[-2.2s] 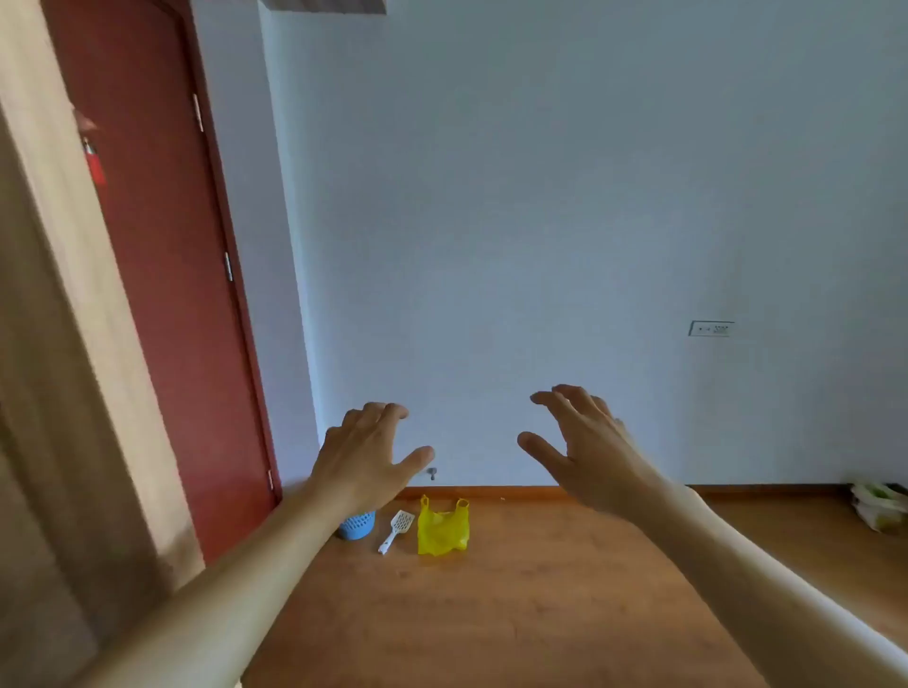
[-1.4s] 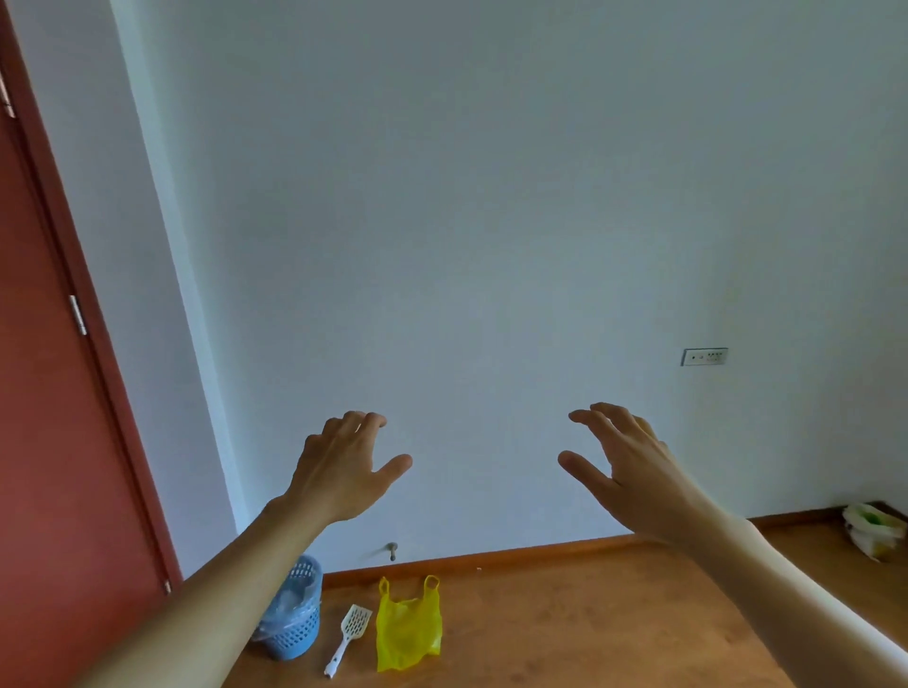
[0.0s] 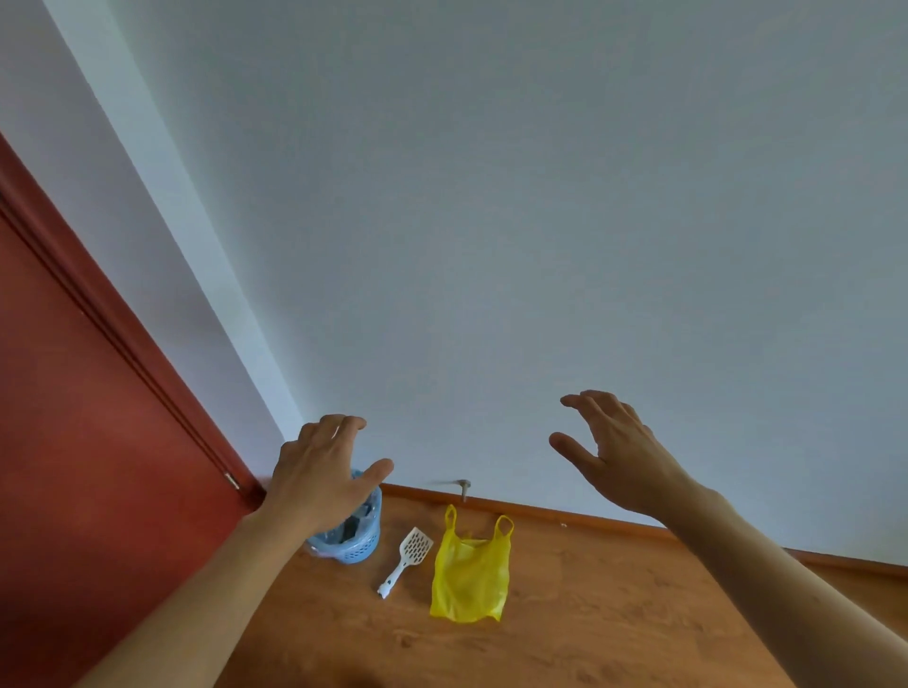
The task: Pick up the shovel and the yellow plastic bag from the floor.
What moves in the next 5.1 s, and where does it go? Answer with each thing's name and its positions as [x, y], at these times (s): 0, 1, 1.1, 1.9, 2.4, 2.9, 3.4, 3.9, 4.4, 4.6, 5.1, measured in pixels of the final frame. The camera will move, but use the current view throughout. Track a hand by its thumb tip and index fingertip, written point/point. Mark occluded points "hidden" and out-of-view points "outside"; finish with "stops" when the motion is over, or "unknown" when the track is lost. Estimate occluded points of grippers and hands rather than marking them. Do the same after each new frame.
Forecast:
white slotted litter shovel: [410, 555] [410, 555] [410, 555] [410, 555] [410, 555] [411, 556] [408, 551] [407, 497] [400, 424] [404, 388] [475, 353]
yellow plastic bag: [471, 575] [471, 575] [471, 575] [471, 575] [471, 575] [470, 583] [463, 576] [452, 504] [474, 436] [486, 411] [585, 427]
left hand: [388, 457]/[364, 418] [403, 437]/[381, 429] [405, 439]/[383, 436] [400, 547]/[390, 539] [406, 583]/[399, 571] [405, 582]/[402, 570] [393, 585]/[401, 570] [385, 535]/[389, 509] [377, 472]/[380, 442] [368, 437]/[376, 407] [399, 385]/[424, 356]
right hand: [553, 433]/[564, 397] [488, 415]/[496, 401] [486, 419]/[493, 407] [448, 524]/[454, 512] [438, 550]/[442, 537] [432, 551]/[443, 545] [450, 541]/[445, 536] [453, 490]/[455, 486] [482, 417]/[481, 409] [499, 388]/[496, 382] [610, 413]/[608, 403]

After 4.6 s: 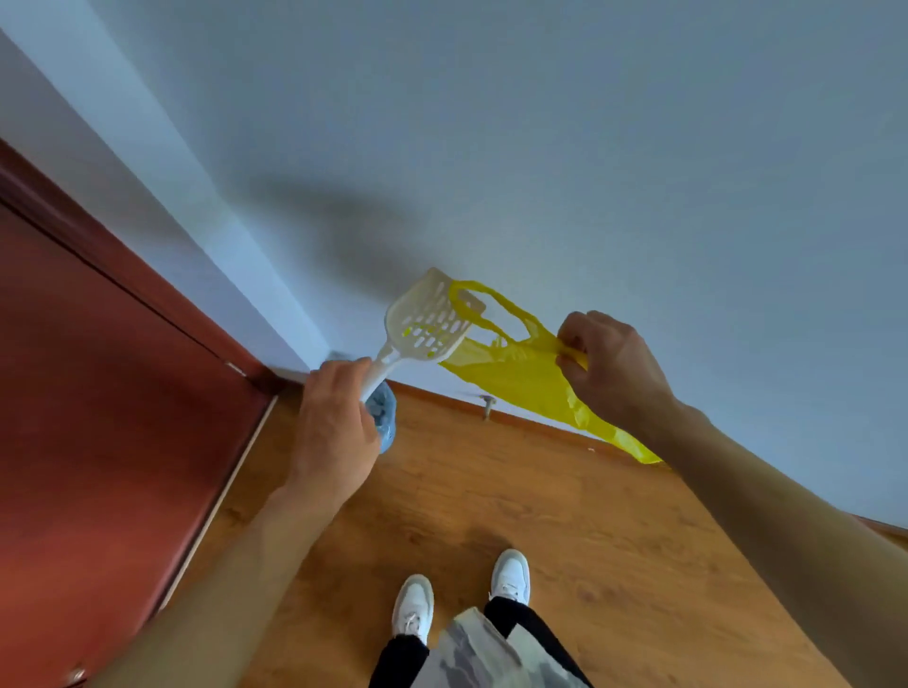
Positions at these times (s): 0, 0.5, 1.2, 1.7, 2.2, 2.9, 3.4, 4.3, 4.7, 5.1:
white slotted litter shovel: [417, 331] [523, 326] hidden hidden hidden hidden hidden hidden hidden hidden
yellow plastic bag: [536, 380] [717, 479] outside hidden hidden hidden hidden hidden outside outside
left hand: [355, 414]/[369, 367] [397, 364]/[445, 316] outside outside unknown
right hand: [564, 359]/[562, 349] [813, 516]/[829, 511] unknown

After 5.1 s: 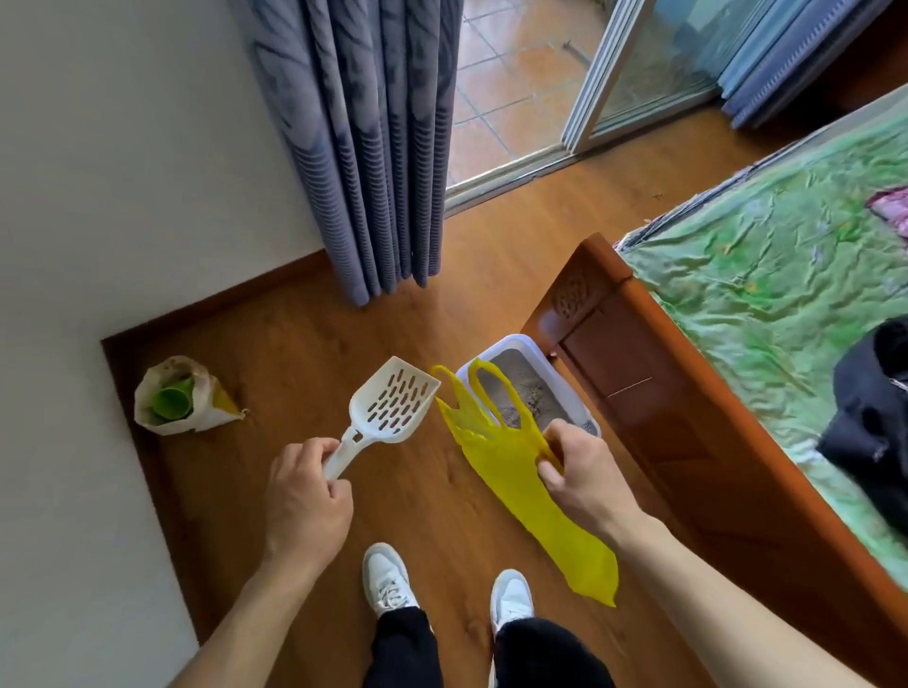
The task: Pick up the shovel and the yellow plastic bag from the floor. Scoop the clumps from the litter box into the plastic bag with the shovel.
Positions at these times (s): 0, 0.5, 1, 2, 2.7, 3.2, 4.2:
white slotted litter shovel: [380, 414] [398, 395] [427, 373] [487, 404] [513, 403] [531, 408] [551, 419]
yellow plastic bag: [528, 485] [447, 457] [446, 432] [456, 454] stops
left hand: [342, 472]/[338, 443] [373, 437]/[374, 416] [398, 396]/[404, 381] [457, 429]/[463, 414] [486, 436]/[485, 423] [494, 446]/[502, 423] [495, 433]/[500, 427]
right hand: [545, 461]/[555, 460] [487, 442]/[492, 440] [475, 412]/[480, 413] [471, 427]/[471, 421] [518, 424]/[519, 424] [541, 422]/[545, 422] [565, 431]/[571, 436]

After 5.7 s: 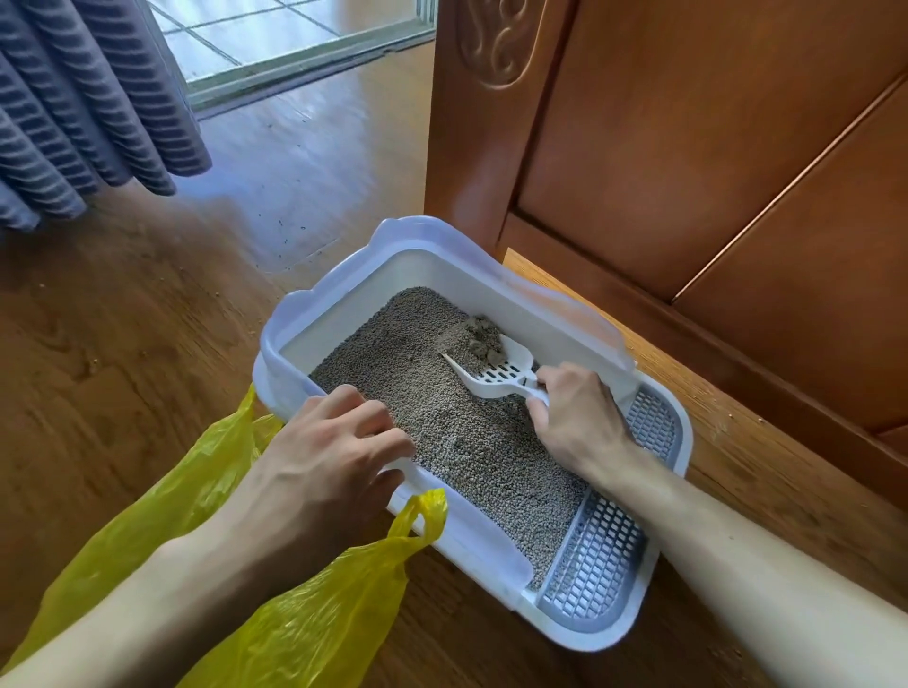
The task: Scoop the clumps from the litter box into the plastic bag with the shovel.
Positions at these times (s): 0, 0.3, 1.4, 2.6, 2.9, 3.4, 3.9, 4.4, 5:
white slotted litter shovel: [499, 372] [490, 367] [510, 406] [460, 403] [427, 395] [291, 447] [184, 454] [254, 447] [424, 398]
yellow plastic bag: [270, 603] [270, 603] [270, 603] [219, 672] [192, 646] outside [53, 665] [143, 669] [219, 589]
left hand: [406, 474]/[409, 467] [403, 476]/[408, 467] [401, 484]/[406, 471] [240, 526]/[289, 516] [181, 508]/[199, 516] [27, 511]/[53, 513] outside [60, 527]/[76, 545] [155, 474]/[184, 456]
right hand: [533, 387]/[539, 401] [528, 392]/[531, 398] [564, 437]/[563, 429] [522, 443]/[523, 436] [503, 432]/[508, 436] [392, 478]/[381, 457] [303, 477]/[305, 466] [390, 458]/[364, 474] [501, 418]/[497, 400]

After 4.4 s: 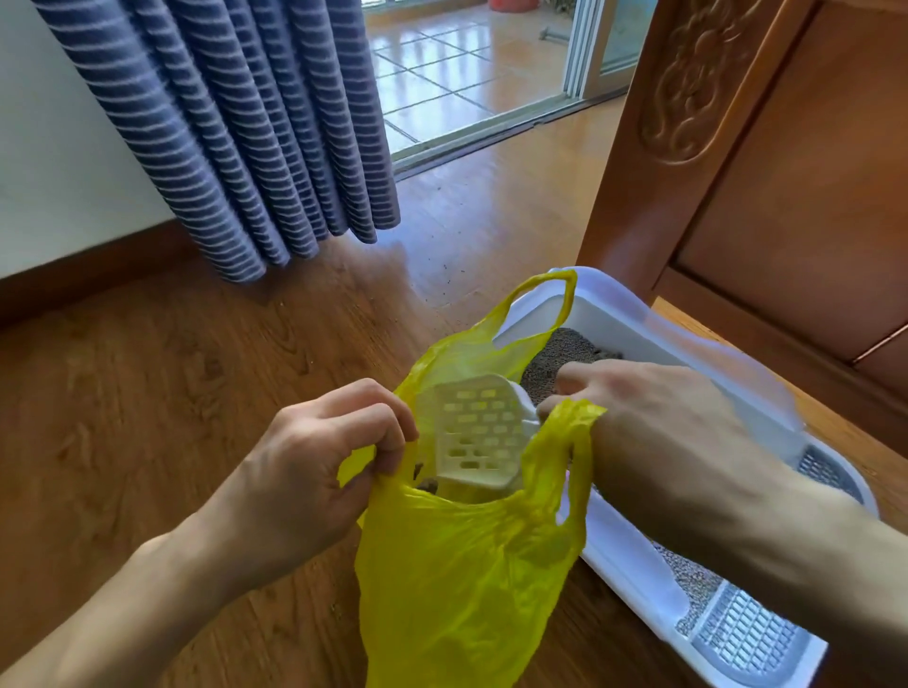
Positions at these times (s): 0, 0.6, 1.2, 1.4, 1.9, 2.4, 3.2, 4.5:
white slotted litter shovel: [485, 433] [613, 417] [684, 421] [662, 403] [607, 374] [589, 365] [642, 392] [652, 483]
yellow plastic bag: [461, 553] [487, 523] [518, 504] [523, 493] [502, 469] [501, 466] [523, 500] [528, 562]
left hand: [382, 461]/[390, 474] [417, 441]/[435, 432] [457, 436]/[461, 425] [463, 425]/[466, 418] [455, 417]/[464, 412] [458, 417]/[463, 417] [459, 432]/[464, 428] [446, 461]/[446, 459]
right hand: [588, 460]/[573, 466] [690, 441]/[678, 428] [725, 449]/[745, 458] [702, 431]/[719, 446] [637, 394]/[644, 398] [621, 387]/[625, 399] [688, 422]/[686, 437] [773, 541]/[733, 511]

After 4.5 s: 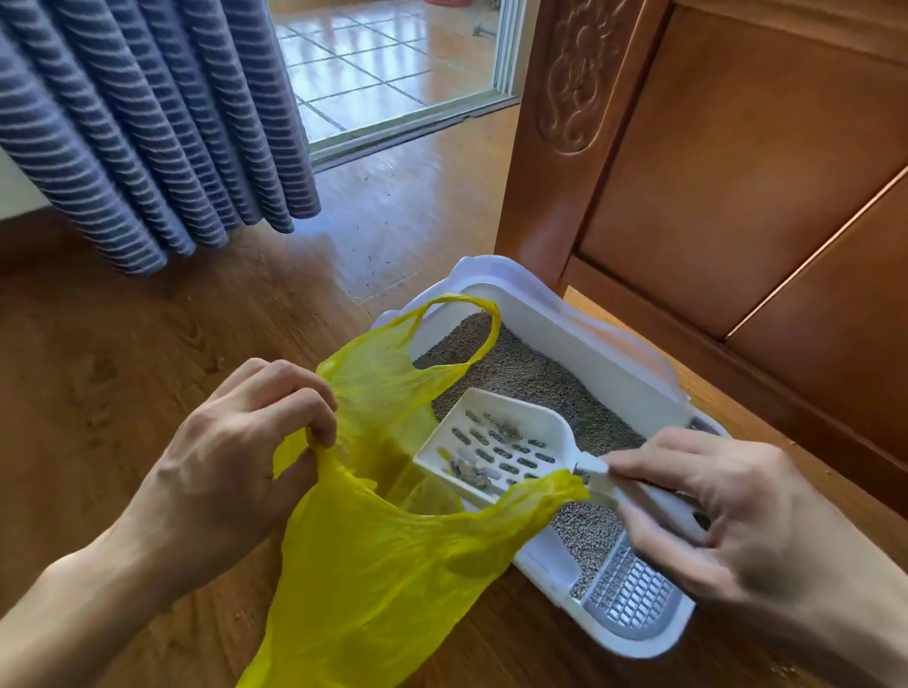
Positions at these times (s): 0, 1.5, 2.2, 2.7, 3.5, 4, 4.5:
white slotted litter shovel: [522, 455] [625, 451] [627, 466] [601, 431] [559, 424] [593, 437] [580, 467]
yellow plastic bag: [383, 539] [387, 522] [421, 532] [419, 527] [416, 525] stops
left hand: [326, 447]/[329, 447] [324, 453]/[332, 446] [381, 461]/[379, 462] [378, 457]/[376, 457] [375, 454]/[376, 454] [367, 455]/[369, 450] [365, 453]/[366, 452]
right hand: [619, 499]/[593, 476] [684, 486]/[673, 460] [673, 462]/[663, 454] [643, 446]/[647, 459] [610, 459]/[605, 453] [641, 460]/[645, 463] [615, 476]/[626, 474]

